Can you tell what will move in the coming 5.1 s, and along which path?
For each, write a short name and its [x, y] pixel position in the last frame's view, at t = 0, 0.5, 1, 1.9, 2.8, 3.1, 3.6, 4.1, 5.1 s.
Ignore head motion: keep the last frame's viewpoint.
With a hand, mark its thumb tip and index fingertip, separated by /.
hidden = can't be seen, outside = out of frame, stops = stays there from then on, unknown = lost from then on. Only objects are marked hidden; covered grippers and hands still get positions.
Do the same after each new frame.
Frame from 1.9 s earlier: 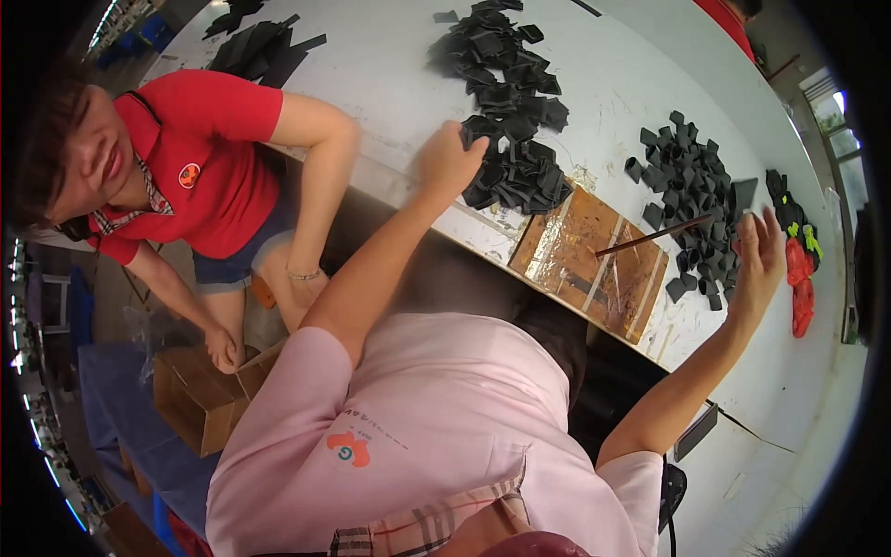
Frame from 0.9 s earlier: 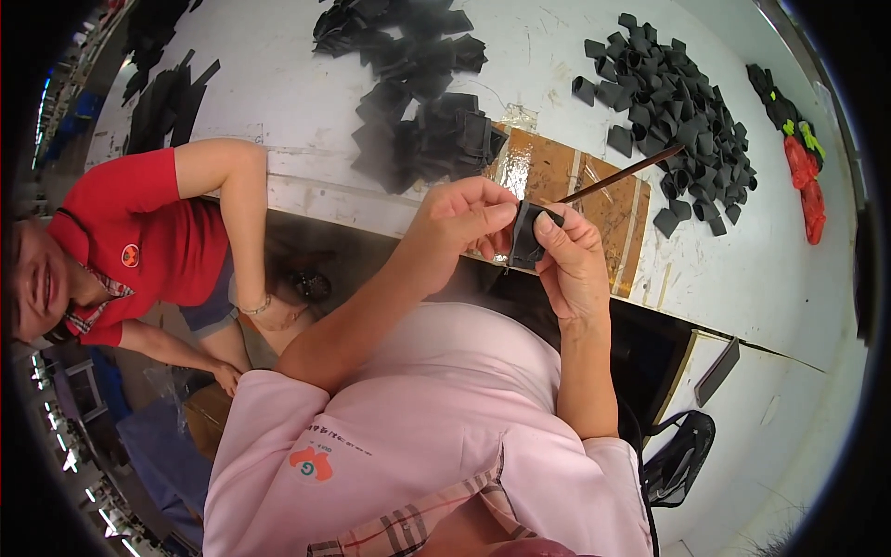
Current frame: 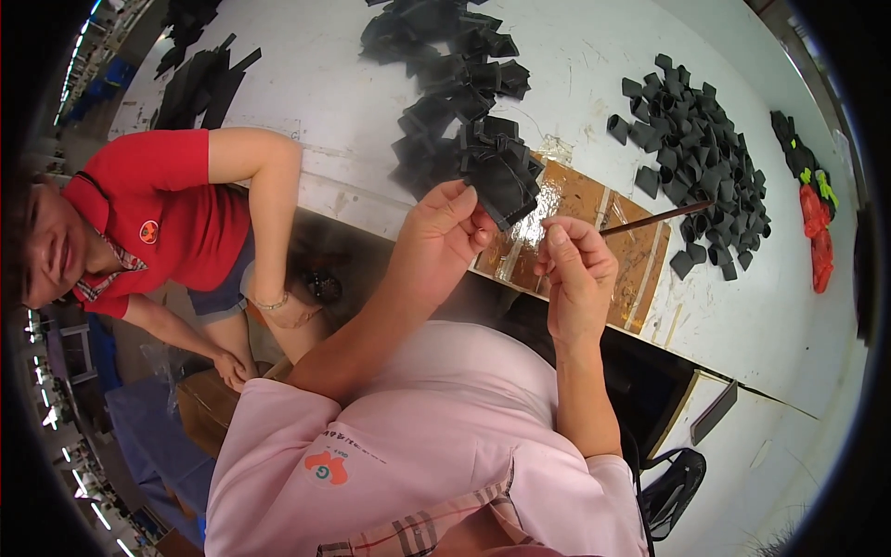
small black fabric pocket: [504, 196] [505, 208] [499, 231] [482, 218] [515, 258] [531, 250] [548, 234] [582, 258] [661, 214]
left hand: [470, 195]/[474, 193] [468, 210]/[472, 201] [476, 223]/[477, 216] [454, 218]/[461, 214] [510, 249]/[508, 250] [517, 249]/[514, 247] [543, 248]/[544, 240] [560, 241]/[568, 235] [638, 212]/[648, 181]
right hand: [554, 231]/[547, 223] [534, 205]/[535, 189] [525, 204]/[517, 198] [506, 233]/[500, 234] [529, 250]/[529, 252] [553, 248]/[552, 251] [554, 259]/[562, 249] [601, 259]/[588, 264] [687, 200]/[663, 217]

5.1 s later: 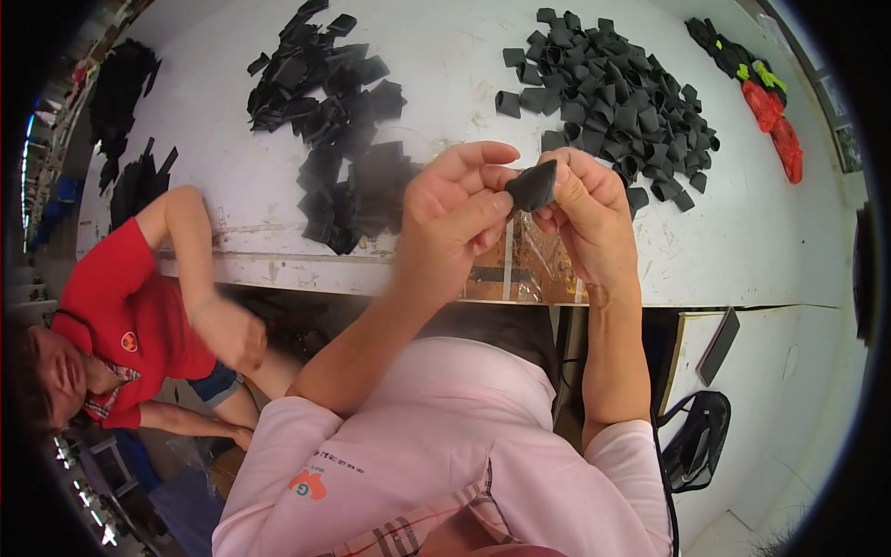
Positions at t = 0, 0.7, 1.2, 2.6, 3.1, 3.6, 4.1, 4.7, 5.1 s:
small black fabric pocket: [533, 187] [535, 195] [514, 158] [537, 165] [528, 176] [560, 181] [531, 179] stops
small black fabric pocket: hidden hidden hidden [295, 261] [295, 261] [295, 261] [295, 261] [325, 271] [354, 249]
left hand: [503, 196]/[511, 156] [553, 166]/[552, 157] [504, 134]/[508, 131] [529, 155]/[530, 154] [518, 162]/[521, 167] [550, 181]/[552, 173] [304, 251]/[293, 235] [322, 256]/[320, 258] [334, 256]/[343, 246]
right hand: [556, 159]/[540, 188] [529, 202]/[561, 166] [579, 167]/[584, 159] [551, 184]/[556, 181] [536, 184]/[540, 174] [566, 193]/[574, 196] [628, 206]/[629, 182] [344, 254]/[354, 247] [365, 247]/[361, 244]

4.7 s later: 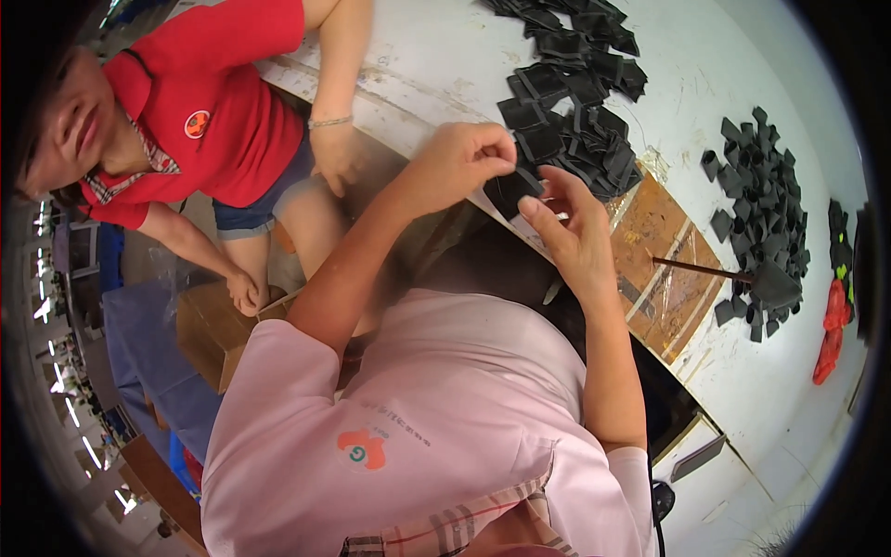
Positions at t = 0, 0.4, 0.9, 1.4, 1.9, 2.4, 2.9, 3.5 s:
small black fabric pocket: [512, 189] [571, 195] [564, 196] [564, 192] [563, 193] [557, 196] [564, 203] [550, 162]
left hand: [507, 170]/[503, 169] [538, 184]/[546, 179] [550, 173]/[549, 182] [541, 170]/[544, 182] [534, 161]/[541, 175] [543, 179]/[541, 181] [554, 203]/[560, 191] [520, 164]/[530, 159]
right hand: [544, 188]/[550, 186] [574, 199]/[568, 192] [577, 202]/[566, 205] [570, 207]/[563, 215] [559, 207]/[553, 222] [554, 209]/[549, 222] [565, 207]/[571, 201] [559, 205]/[578, 192]

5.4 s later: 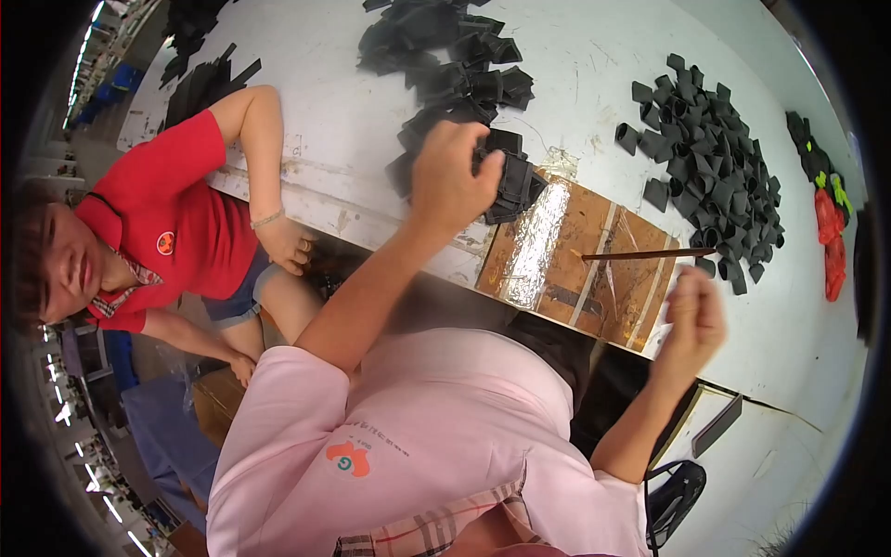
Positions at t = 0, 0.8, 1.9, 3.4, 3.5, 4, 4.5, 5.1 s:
small black fabric pocket: hidden [558, 229] [576, 291] [625, 281] [636, 278] [668, 250] [656, 242] [675, 243]
left hand: [492, 158]/[478, 135] [536, 212]/[528, 204] [575, 273]/[571, 272] [613, 266]/[621, 253] [624, 250]/[632, 237] [645, 222]/[657, 211] [641, 229]/[666, 202] [667, 229]/[700, 199]
right hand: [691, 273]/[688, 262] [549, 248]/[559, 251] [580, 292]/[597, 278] [654, 288]/[641, 291] [664, 278]/[649, 289] [700, 237]/[673, 250] [687, 226]/[667, 254] [665, 252]/[696, 231]

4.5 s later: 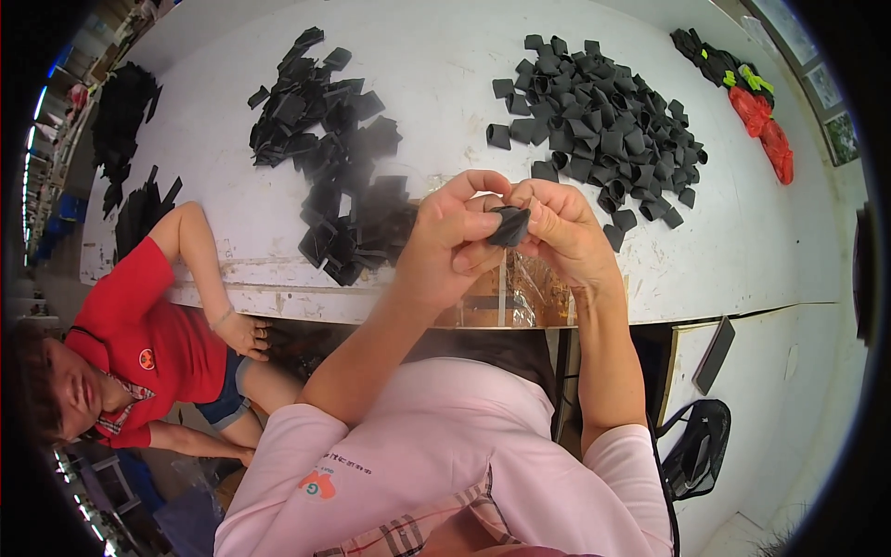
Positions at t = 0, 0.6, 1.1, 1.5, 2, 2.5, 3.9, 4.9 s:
small black fabric pocket: [508, 226] [517, 219] [509, 211] [503, 213] [505, 215] [512, 215] [514, 210] [544, 193]
left hand: [485, 221]/[505, 185] [503, 210]/[521, 168] [492, 185]/[495, 181] [459, 189]/[468, 188] [515, 223]/[511, 208] [523, 215]/[520, 207] [498, 203]/[509, 174] [523, 208]/[515, 202]
right hand: [530, 197]/[531, 230] [515, 231]/[537, 198] [501, 236]/[533, 206] [524, 224]/[526, 215] [527, 228]/[525, 217] [528, 223]/[531, 216] [532, 231]/[544, 210] [541, 212]/[544, 205]

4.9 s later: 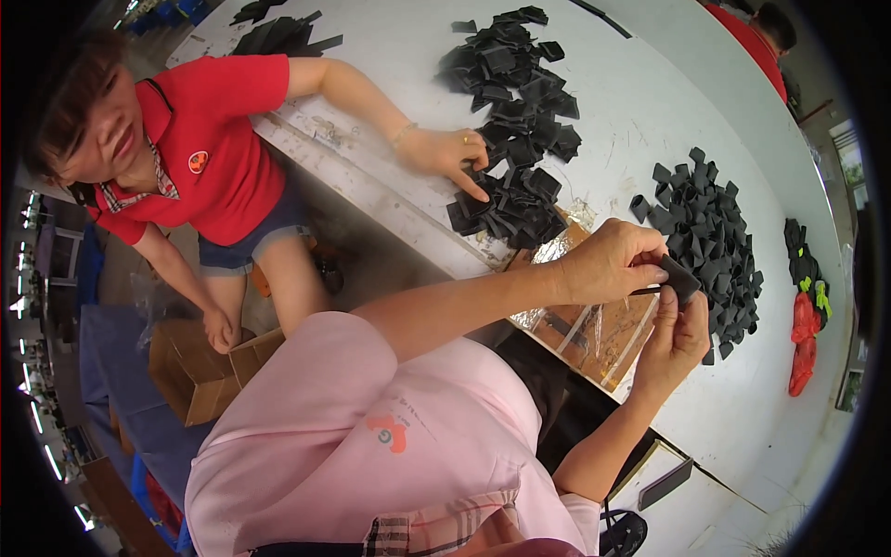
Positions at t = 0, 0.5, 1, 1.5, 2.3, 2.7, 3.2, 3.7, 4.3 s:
small black fabric pocket: [678, 278] [682, 281] [723, 285] [720, 290] hidden hidden hidden hidden hidden
small black fabric pocket: hidden hidden hidden [459, 208] [566, 320] [563, 336] [556, 308] [532, 266] [540, 269]
left hand: [659, 279]/[655, 270] [661, 286]/[659, 287] [512, 238]/[514, 215] [471, 213]/[477, 207] [540, 306]/[556, 301] [554, 310]/[558, 317] [537, 291]/[539, 289] [507, 260]/[513, 258] [521, 274]/[522, 273]
right hand: [668, 290]/[671, 287] [675, 294]/[673, 304] [723, 295]/[710, 308] [721, 302]/[710, 313] [581, 317]/[570, 315] [575, 331]/[566, 328] [582, 320]/[571, 316] [547, 285]/[554, 277] [558, 305]/[565, 304]

